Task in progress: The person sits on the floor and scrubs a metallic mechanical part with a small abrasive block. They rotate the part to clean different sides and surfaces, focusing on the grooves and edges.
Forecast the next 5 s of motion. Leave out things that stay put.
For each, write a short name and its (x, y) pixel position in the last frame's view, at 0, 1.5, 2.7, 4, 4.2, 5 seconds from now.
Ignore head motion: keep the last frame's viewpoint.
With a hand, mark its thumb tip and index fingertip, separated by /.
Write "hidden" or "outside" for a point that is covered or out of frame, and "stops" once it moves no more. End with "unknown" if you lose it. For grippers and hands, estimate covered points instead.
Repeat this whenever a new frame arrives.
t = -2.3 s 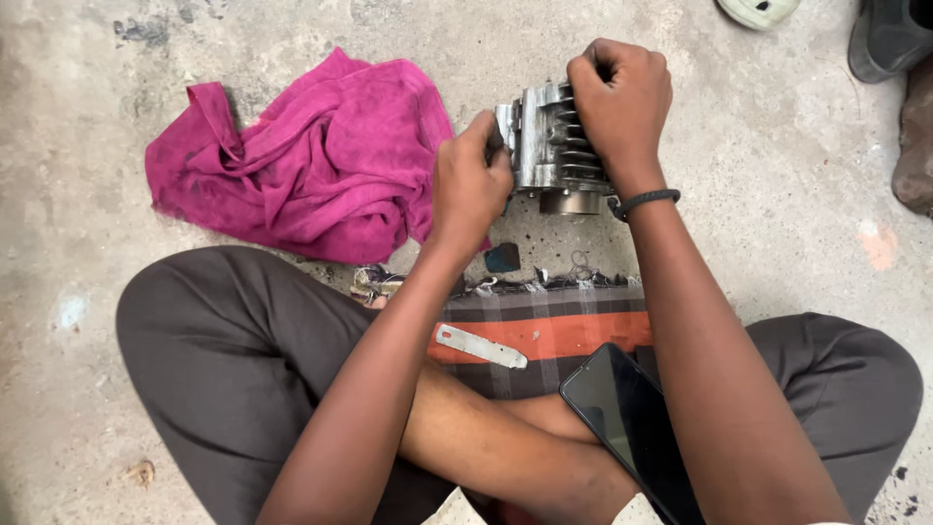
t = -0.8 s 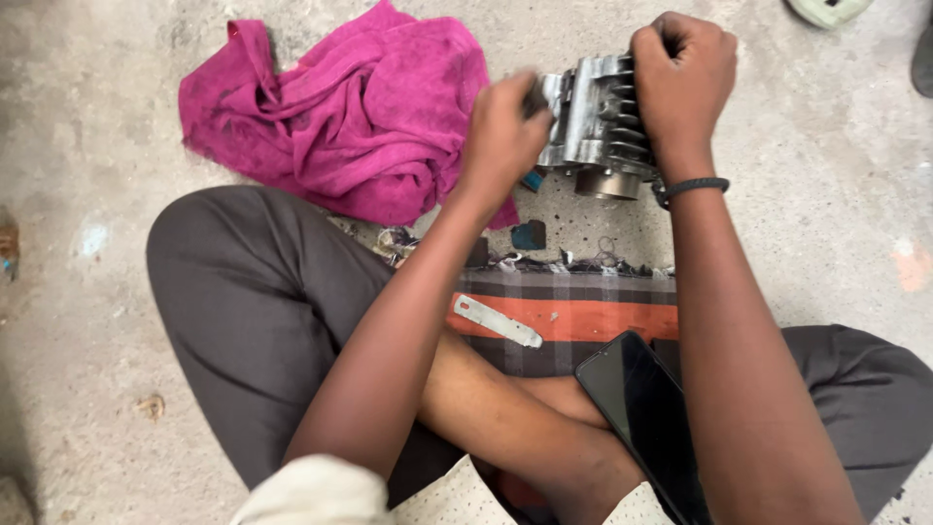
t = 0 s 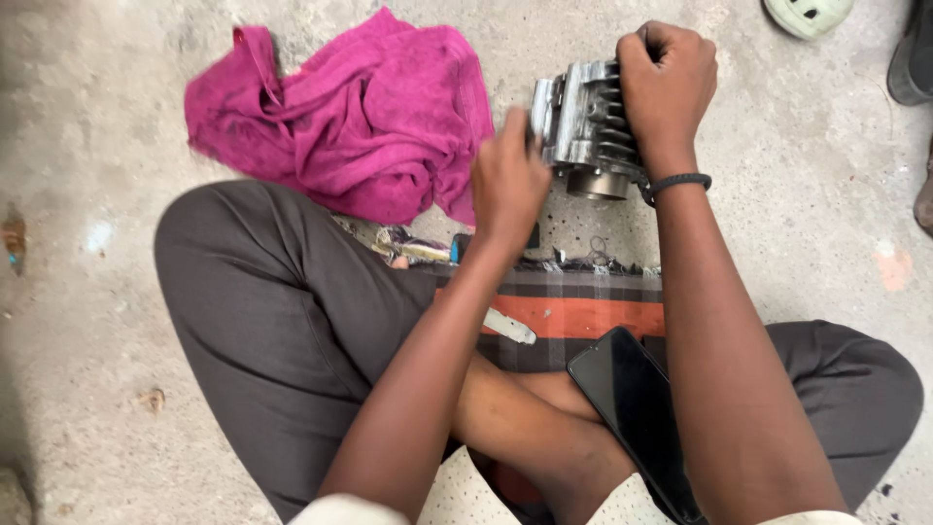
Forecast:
finned metal engine cylinder: (590, 125) (587, 119) (591, 117) (604, 112) (602, 114) (598, 122)
small dark abrasive block: (534, 141) (518, 151) (530, 150) (533, 125) (536, 129) (500, 122)
left hand: (528, 141)/(526, 116) (531, 153)/(518, 151) (542, 147)/(531, 144) (556, 136)/(549, 129) (549, 138)/(546, 129) (522, 127)/(514, 125)
right hand: (638, 40)/(633, 55) (640, 36)/(646, 56) (650, 36)/(648, 48) (653, 23)/(647, 44) (651, 26)/(645, 46) (646, 39)/(635, 62)

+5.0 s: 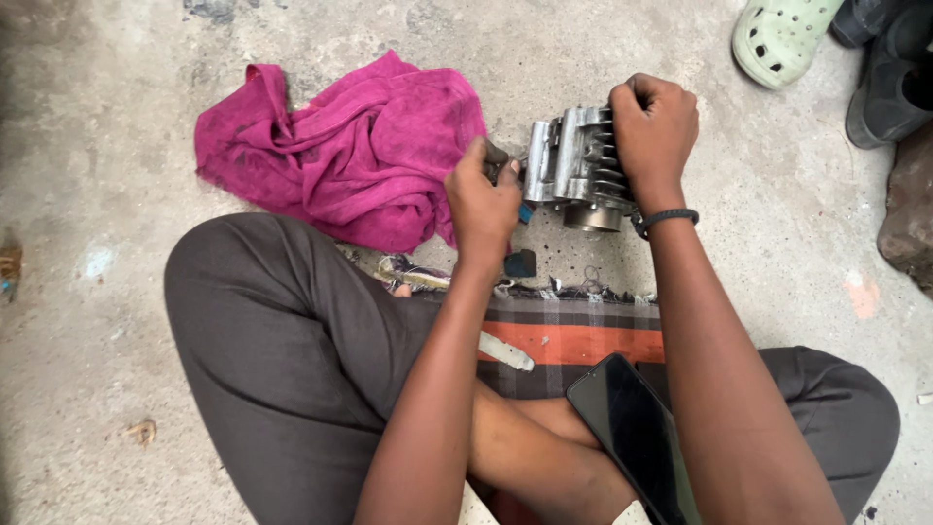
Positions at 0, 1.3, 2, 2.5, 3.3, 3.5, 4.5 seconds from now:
finned metal engine cylinder: (585, 163) (570, 168) (567, 178) (565, 180) (564, 171) (562, 173) (561, 179)
small dark abrasive block: (494, 163) (505, 189) (500, 191) (512, 209) (513, 199) (506, 181) (480, 179)
left hand: (515, 168)/(507, 167) (513, 189)/(504, 176) (509, 195)/(499, 188) (515, 207)/(514, 187) (515, 203)/(513, 192) (514, 186)/(508, 176) (506, 182)/(498, 188)
right hand: (627, 91)/(617, 110) (607, 96)/(609, 101) (603, 103)/(599, 121) (599, 105)/(604, 116) stops

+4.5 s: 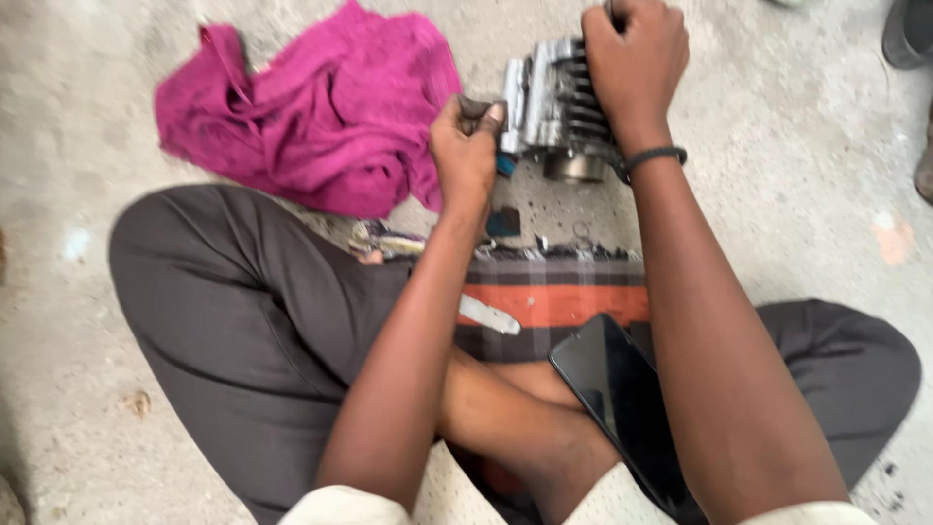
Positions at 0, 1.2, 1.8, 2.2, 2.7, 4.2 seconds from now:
finned metal engine cylinder: (561, 108) (568, 109) (568, 112) (570, 110) (567, 105) (637, 121)
small dark abrasive block: (472, 114) (475, 127) (476, 138) (473, 144) (480, 111) (522, 121)
left hand: (501, 116)/(493, 123) (502, 122)/(492, 124) (500, 129)/(493, 134) (494, 131)/(486, 138) (504, 110)/(499, 117) (541, 121)/(533, 125)
right hand: (604, 13)/(613, 33) (602, 12)/(609, 38) (600, 16)/(603, 35) (601, 12)/(604, 25) (604, 9)/(600, 28) (709, 75)/(694, 68)

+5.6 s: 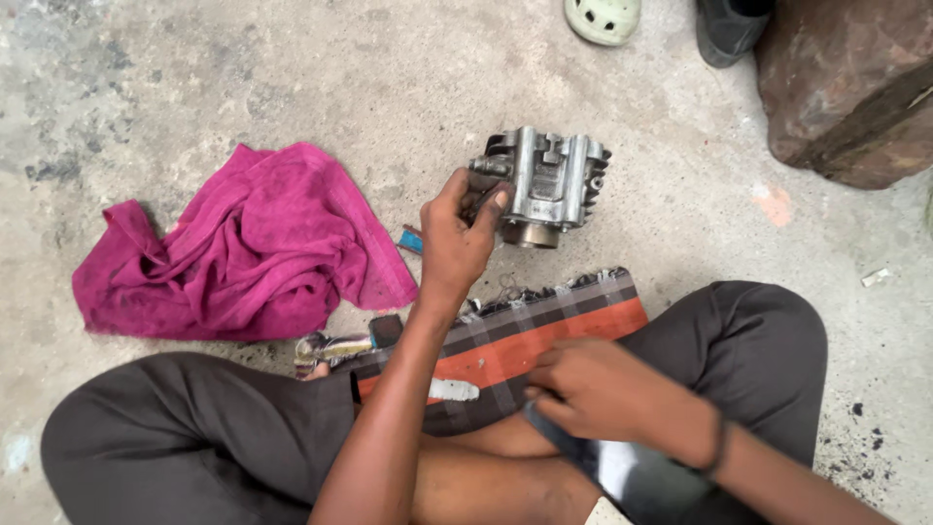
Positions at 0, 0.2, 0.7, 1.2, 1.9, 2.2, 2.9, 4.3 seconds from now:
finned metal engine cylinder: (541, 181) (541, 181) (541, 181) (541, 181) (542, 193) (532, 188) (535, 188) (521, 180)
small dark abrasive block: (480, 200) (480, 194) (494, 201) (489, 206) (515, 219) (510, 219) (513, 218) (495, 154)
black smartphone: (630, 470) (657, 497) (655, 488) (696, 515) (731, 458) stops
left hand: (505, 188)/(501, 185) (509, 188)/(506, 186) (519, 194)/(513, 189) (515, 200)/(507, 199) (522, 216)/(512, 224) (518, 211)/(509, 222) (515, 206)/(509, 209) (499, 162)/(494, 161)
right hand: (533, 402)/(550, 396) (581, 432)/(602, 431) (563, 417)/(574, 410) (597, 456)/(604, 443) (587, 137)/(557, 153) (581, 131)/(548, 149) (584, 124)/(548, 141) (564, 119)/(534, 136)

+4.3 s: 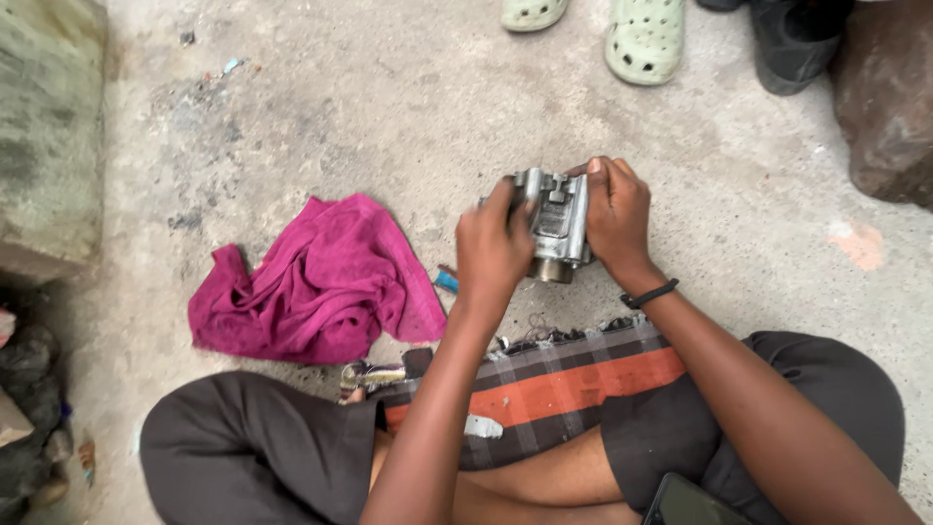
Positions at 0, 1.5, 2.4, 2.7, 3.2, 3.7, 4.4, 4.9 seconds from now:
small dark abrasive block: (518, 200) (533, 176) (528, 170) (525, 205) (530, 183) (547, 189) (538, 228) (543, 245)
left hand: (522, 207)/(517, 206) (532, 171)/(517, 177) (532, 162)/(517, 166) (528, 208)/(516, 199) (536, 188)/(522, 185) (542, 187)/(533, 178) (547, 222)/(539, 215) (547, 233)/(543, 223)

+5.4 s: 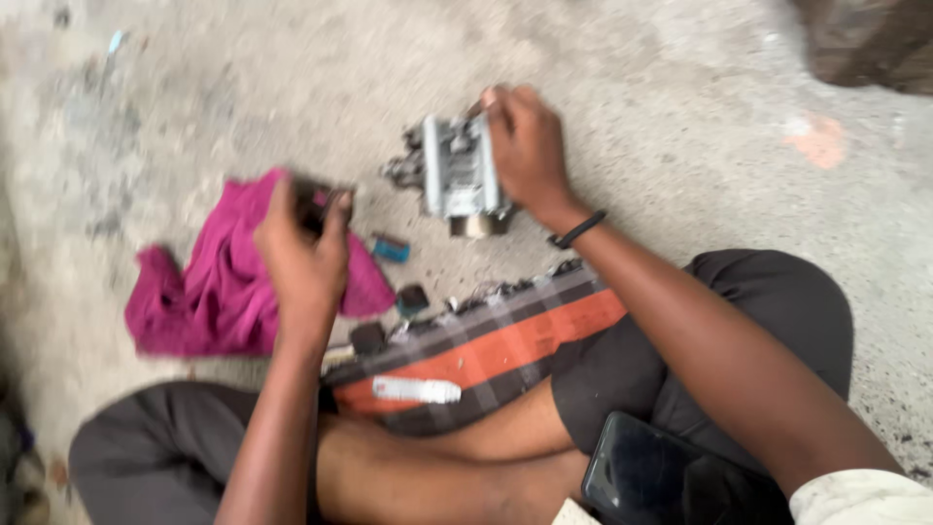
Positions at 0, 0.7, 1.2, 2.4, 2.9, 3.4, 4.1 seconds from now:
finned metal engine cylinder: (461, 172) (472, 168) (465, 170) (474, 171) stops
small dark abrasive block: (316, 207) (433, 167) (398, 193) (449, 157) (454, 167) (457, 195) (448, 194)
left hand: (354, 183)/(337, 184) (436, 165)/(433, 163) (400, 195)/(398, 188) (454, 171)/(445, 167) (457, 174)/(450, 177) (441, 183)/(441, 181) (426, 222)/(453, 207)

